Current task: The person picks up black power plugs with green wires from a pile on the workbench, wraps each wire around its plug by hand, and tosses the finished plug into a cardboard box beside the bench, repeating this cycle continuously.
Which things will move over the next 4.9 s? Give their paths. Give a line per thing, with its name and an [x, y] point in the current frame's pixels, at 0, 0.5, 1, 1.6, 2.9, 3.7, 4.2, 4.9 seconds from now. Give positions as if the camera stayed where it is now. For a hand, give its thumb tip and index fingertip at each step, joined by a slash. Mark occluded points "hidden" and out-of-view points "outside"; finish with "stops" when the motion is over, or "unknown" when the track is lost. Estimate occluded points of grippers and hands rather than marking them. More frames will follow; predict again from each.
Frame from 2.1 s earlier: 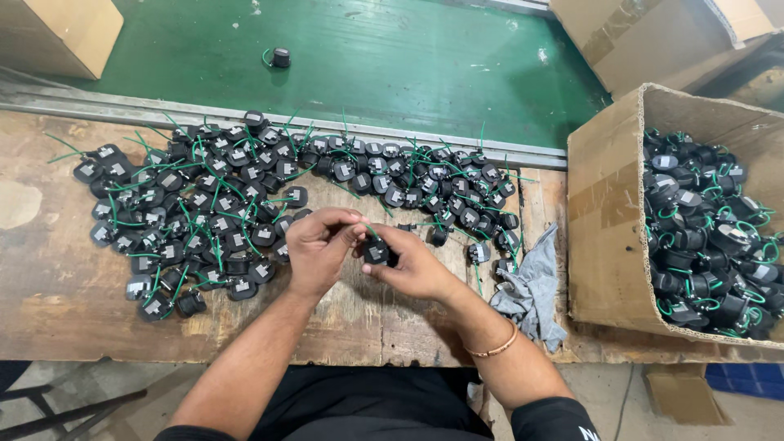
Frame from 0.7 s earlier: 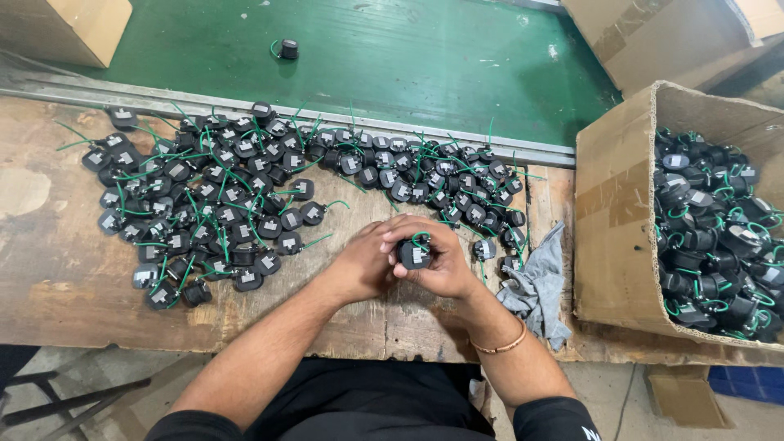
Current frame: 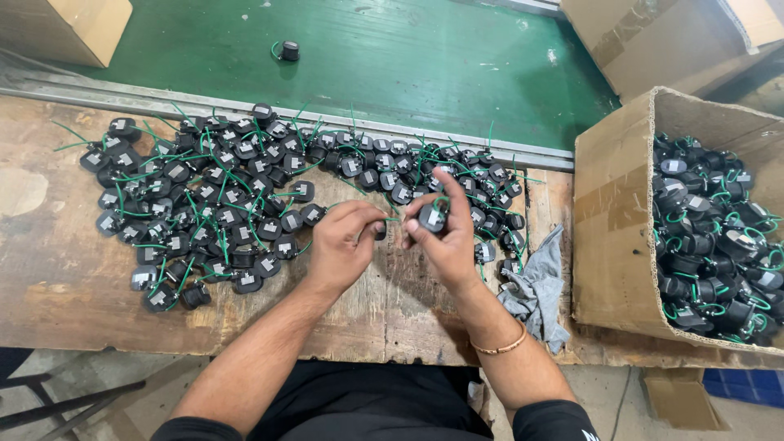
black plug with green wire: [432, 218] hidden hidden hidden [410, 226] hidden hidden [402, 237]
black plug with green wire: [379, 229] [388, 247] [395, 232] [410, 229] [433, 231] [419, 242] [407, 250] [437, 233]
black plug with green wire: hidden hidden hidden hidden [314, 216] [392, 231] [382, 244] [418, 222]
left hand: [374, 226]/[380, 215] [380, 229]/[378, 223] [384, 234]/[383, 222] [339, 194]/[334, 189] [292, 189]/[301, 179] [380, 237]/[385, 224] [384, 235]/[377, 227] [337, 214]/[336, 203]
right hand: [409, 224]/[436, 170] [376, 269]/[371, 237] [381, 246]/[385, 222] [391, 244]/[398, 221] [403, 236]/[412, 219] [385, 249]/[396, 217] [375, 258]/[387, 230] [421, 241]/[416, 207]

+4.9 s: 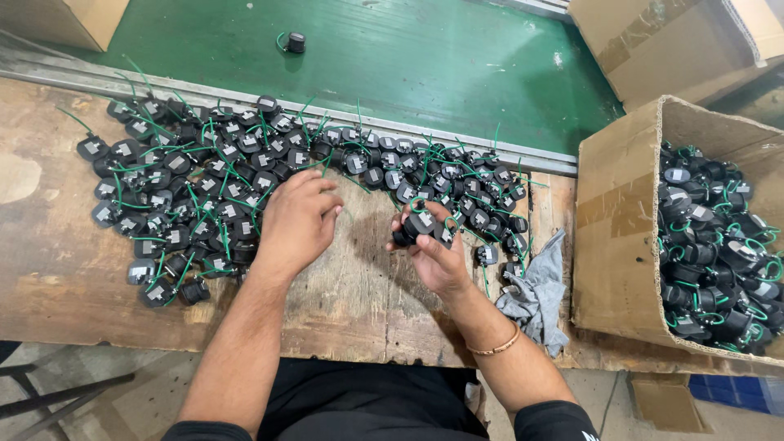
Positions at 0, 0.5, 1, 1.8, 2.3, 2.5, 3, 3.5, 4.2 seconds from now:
black plug with green wire: [404, 236] [410, 232] [411, 232] [404, 246] [400, 254] [398, 257] [399, 250] [408, 242] hidden
black plug with green wire: [441, 234] [448, 224] [448, 224] [412, 244] [433, 234] [431, 236] [436, 233] [442, 224] [418, 233]
black plug with green wire: [420, 222] [429, 210] [429, 211] [391, 235] [415, 222] [412, 224] [418, 220] [427, 210] [405, 215]
black plug with green wire: hidden hidden hidden [378, 260] [395, 240] [391, 243] [395, 235] [403, 223] [391, 227]
black plug with green wire: hidden hidden hidden hidden hidden hidden hidden [305, 241] [377, 240]
left hand: [338, 211]/[338, 200] [335, 219]/[344, 216] [323, 239]/[340, 234] [376, 233]/[375, 225] [380, 235]/[380, 222] [384, 241]/[373, 231] [353, 196]/[338, 192] [300, 183]/[303, 178] [373, 222]/[376, 209]
right hand: [423, 241]/[418, 207] [431, 225]/[425, 194] [431, 225]/[425, 195] [390, 256]/[381, 217] [411, 242]/[404, 204] [404, 244]/[403, 209] [410, 242]/[412, 203] [421, 228]/[419, 193] [393, 246]/[398, 196]

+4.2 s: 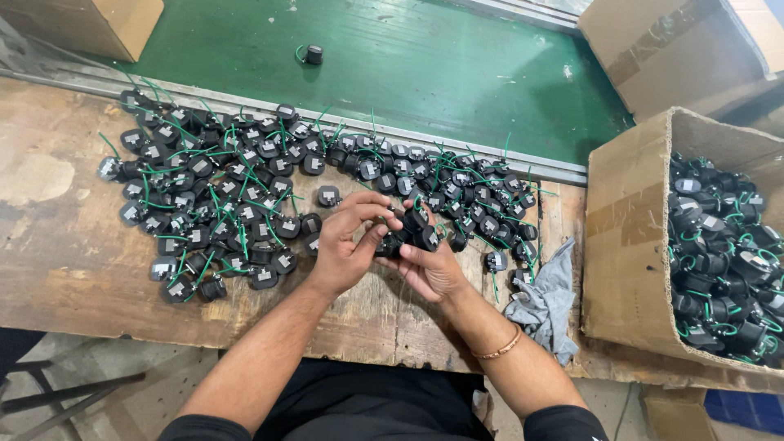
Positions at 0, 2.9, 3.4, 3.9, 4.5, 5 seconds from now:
black plug with green wire: [428, 239] [451, 233] [452, 233] [459, 229] [622, 237] hidden
black plug with green wire: [415, 220] [438, 219] [440, 218] [447, 213] [614, 207] hidden
black plug with green wire: [402, 233] [416, 215] [416, 216] [424, 210] [600, 184] hidden
black plug with green wire: [387, 245] [413, 237] [414, 236] [420, 230] [571, 201] [768, 244]
right hand: [403, 251]/[409, 203] [426, 242]/[435, 197] [426, 243]/[437, 200] [433, 236]/[446, 194] [579, 215]/[654, 187] [731, 235]/outside

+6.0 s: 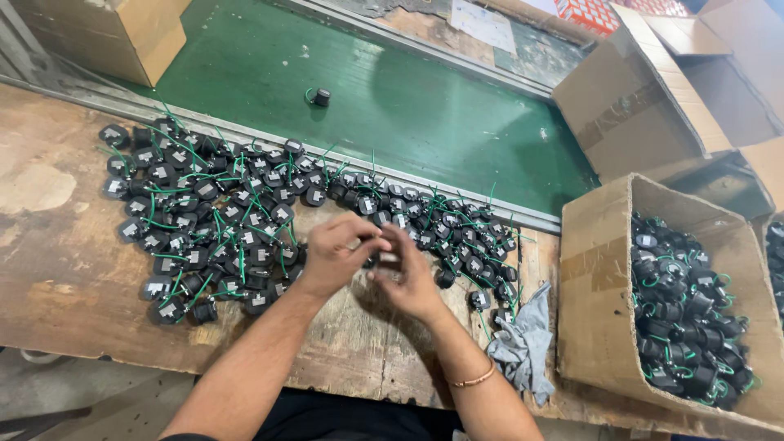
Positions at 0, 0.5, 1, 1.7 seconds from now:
black plug with green wire: [371, 256] [401, 260] stops
left hand: [384, 241]/[378, 228] [396, 262]/[394, 252] [396, 254]/[400, 242] [397, 254]/[393, 243]
right hand: [371, 273]/[384, 229] [378, 269]/[382, 249] stops

